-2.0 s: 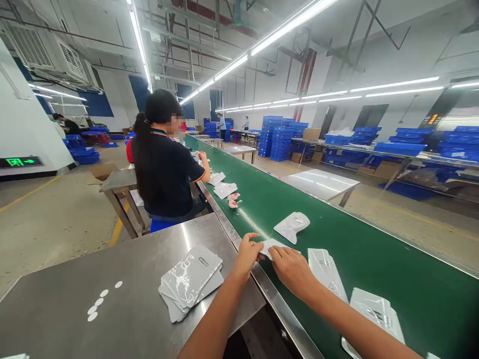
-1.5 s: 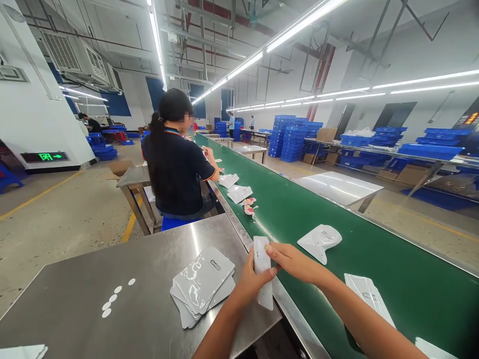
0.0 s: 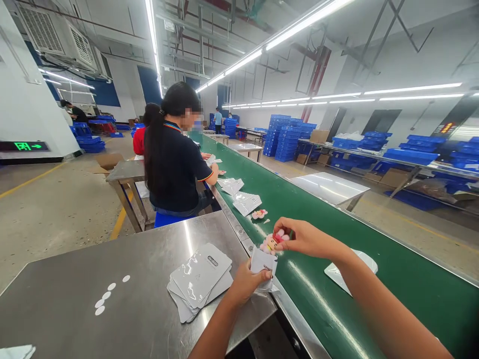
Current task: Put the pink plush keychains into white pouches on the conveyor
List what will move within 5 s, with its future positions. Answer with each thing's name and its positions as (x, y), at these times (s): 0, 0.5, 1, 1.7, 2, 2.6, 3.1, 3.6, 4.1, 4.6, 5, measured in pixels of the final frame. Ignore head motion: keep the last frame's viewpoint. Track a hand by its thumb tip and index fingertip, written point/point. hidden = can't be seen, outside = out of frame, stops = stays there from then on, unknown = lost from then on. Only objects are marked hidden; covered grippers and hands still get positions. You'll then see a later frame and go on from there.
white pouch: (263, 267) (271, 275) (325, 264) stops
white pouch: (227, 183) (227, 183) (227, 183) (236, 193) (244, 258) (278, 297) (289, 293) (295, 306) (324, 311) (329, 297) (333, 287)
pink plush keychain: (259, 214) (259, 214) (259, 214) (259, 214) (259, 214) (259, 214) (307, 256) (319, 292) hidden hidden hidden
white pouch: hidden hidden hidden hidden (240, 197) (240, 197) (240, 197) (240, 197) (240, 197) (240, 197) (259, 219)
left hand: (274, 271)/(271, 266) (282, 285)/(278, 273) (260, 253)/(264, 248) (254, 252)/(248, 243) (258, 255)/(253, 242) (273, 270)/(279, 273) (290, 296)/(285, 287) (294, 307)/(291, 292) (305, 321)/(304, 310) (266, 259)/(271, 256) (255, 253)/(261, 253)
right hand: (280, 246)/(277, 238) (270, 279)/(270, 274) (300, 227)/(301, 227) (241, 208)/(242, 209) (254, 246)/(252, 243) (304, 241)/(304, 252) (307, 247)/(309, 251) (306, 273)/(314, 283) (304, 322)/(305, 326) unknown

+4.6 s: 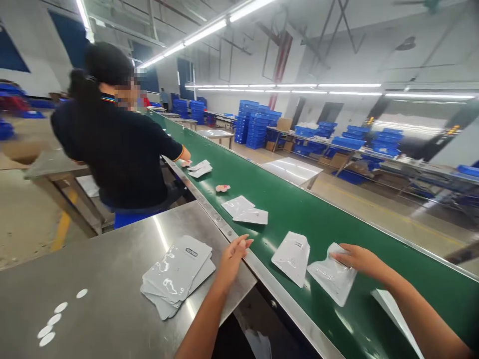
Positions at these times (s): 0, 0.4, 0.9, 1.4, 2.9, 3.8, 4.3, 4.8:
white pouch: (237, 205) (240, 206) (221, 234) (224, 245) (277, 229) (280, 240) stops
pink plush keychain: (222, 188) (222, 188) (222, 188) (233, 201) hidden hidden hidden hidden
white pouch: (179, 265) (179, 265) (179, 265) (179, 265) (179, 265) (193, 262) (205, 260) (201, 242)
pink plush keychain: hidden (184, 167) (184, 167) (184, 167) (184, 167) (184, 167) (184, 167) (212, 195)
left hand: (243, 240)/(248, 236) (233, 237)/(239, 236) (241, 244)/(224, 225) (230, 235)/(234, 235) (228, 237)/(230, 231) (221, 240)/(230, 236) (210, 244)/(208, 230) (203, 239)/(205, 245)

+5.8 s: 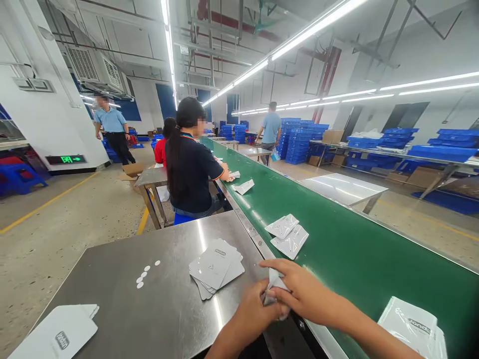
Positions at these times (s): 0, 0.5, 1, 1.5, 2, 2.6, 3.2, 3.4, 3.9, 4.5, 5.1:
white pouch: (275, 284) (300, 268) (315, 258) (315, 258) hidden hidden hidden hidden hidden hidden hidden
white pouch: (56, 336) outside outside (135, 350) outside outside (202, 320) (215, 317) (220, 320) (222, 326) (251, 274)
left hand: (281, 303)/(278, 286) (104, 325)/(79, 312) (83, 338)/(87, 316) outside/(127, 357) outside outside (217, 321)/(216, 308) (233, 325)/(230, 312) (233, 321)/(232, 318) (242, 322)/(244, 335) (256, 272)/(256, 275)

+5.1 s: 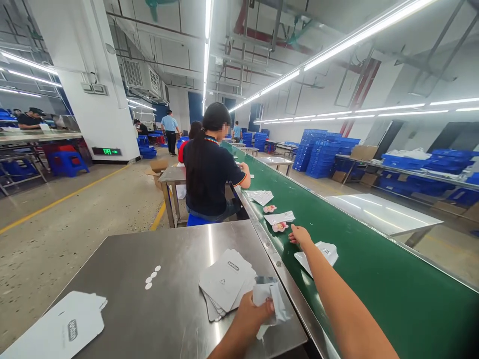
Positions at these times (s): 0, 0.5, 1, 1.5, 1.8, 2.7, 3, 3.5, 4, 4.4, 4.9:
white pouch: (269, 302) (280, 296) (303, 346) outside outside hidden hidden hidden hidden hidden hidden
pink plush keychain: (280, 226) (287, 254) (313, 319) outside hidden hidden hidden hidden hidden hidden hidden
white pouch: (260, 197) (260, 197) (260, 197) (260, 197) (260, 197) (260, 197) (277, 210) (301, 255) (365, 358) (331, 339) (327, 330)
pink plush keychain: (269, 208) (269, 208) (269, 208) (269, 208) (269, 208) (269, 208) (269, 208) (269, 208) (269, 208) (328, 276) hidden
left hand: (278, 303)/(275, 305) (290, 312)/(286, 309) (303, 352)/(295, 342) outside outside/(334, 358) (272, 290)/(277, 285) (273, 295)/(278, 290) (279, 292)/(264, 260) (298, 309)/(302, 309) (310, 337)/(303, 328) (319, 354)/(313, 333)
right hand: (288, 225)/(288, 228) (296, 243)/(296, 250) (336, 319)/(333, 320) (338, 353)/outside outside (263, 224)/(269, 218) (260, 219)/(264, 216) (281, 257)/(280, 262) (317, 283)/(313, 283) (322, 264)/(324, 272) (314, 329)/(313, 331)

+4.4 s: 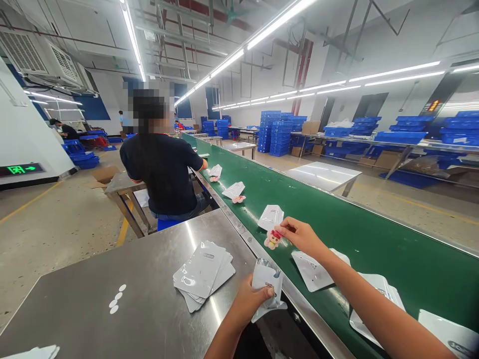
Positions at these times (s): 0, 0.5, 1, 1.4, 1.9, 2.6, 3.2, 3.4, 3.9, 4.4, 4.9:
white pouch: (267, 287) (265, 282) (310, 255) (318, 263) (318, 263) (318, 263) (318, 263) hidden hidden hidden hidden
white pouch: (201, 268) (201, 268) (202, 264) (199, 268) (239, 296) (241, 279) (255, 287) (272, 260) (309, 260) stops
pink plush keychain: (239, 199) (239, 199) (239, 199) (239, 199) (239, 199) (235, 239) hidden hidden hidden hidden hidden
white pouch: hidden hidden hidden hidden (201, 270) (201, 270) (201, 270) (202, 269) (196, 268) (233, 277) (221, 269)
pink plush keychain: (214, 179) (214, 179) (214, 179) (214, 179) (214, 179) (214, 179) (214, 179) (214, 179) (214, 179) (214, 179) (228, 211)
left hand: (275, 290)/(271, 285) (282, 299)/(279, 286) (226, 266)/(215, 250) (214, 266)/(217, 256) (242, 289)/(248, 278) (252, 278)/(253, 278) (264, 291)/(262, 268) (224, 269)/(214, 251) (213, 267)/(220, 255) (233, 273)/(242, 268) (231, 269)/(232, 269)
right hand: (278, 230)/(282, 236) (274, 283)/(275, 285) (314, 236)/(319, 236) (263, 243)/(258, 236) (246, 271)/(249, 274) (247, 228)/(250, 233) (272, 271)/(272, 281) (286, 245)/(297, 255) (279, 236)/(276, 226) (231, 239)/(235, 242) (236, 205)/(238, 210)

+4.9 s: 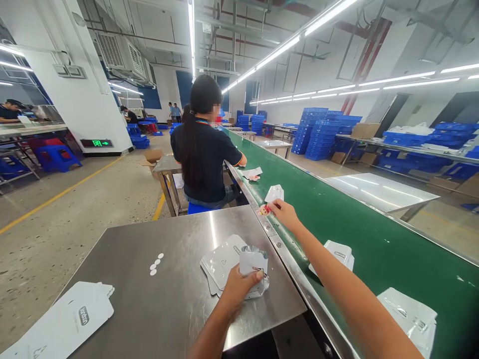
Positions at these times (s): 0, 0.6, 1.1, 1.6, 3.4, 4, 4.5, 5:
white pouch: (254, 269) (272, 281) (315, 249) (323, 243) stops
white pouch: (224, 259) (224, 259) (229, 261) (261, 260) (258, 264) (270, 277) (278, 283) hidden
pink plush keychain: (254, 177) (254, 177) (254, 177) (254, 177) (271, 202) (274, 257) hidden hidden
left hand: (263, 272)/(261, 271) (293, 298)/(287, 283) (244, 268)/(238, 250) (248, 270)/(255, 260) (268, 270)/(266, 271) (280, 288)/(277, 278) (297, 299)/(294, 280) (241, 272)/(243, 255)
right hand: (271, 206)/(272, 211) (281, 291)/(281, 288) (318, 232)/(325, 243) (269, 260)/(264, 251) (273, 197)/(275, 201) (284, 245)/(292, 254) (289, 298)/(293, 303) unknown

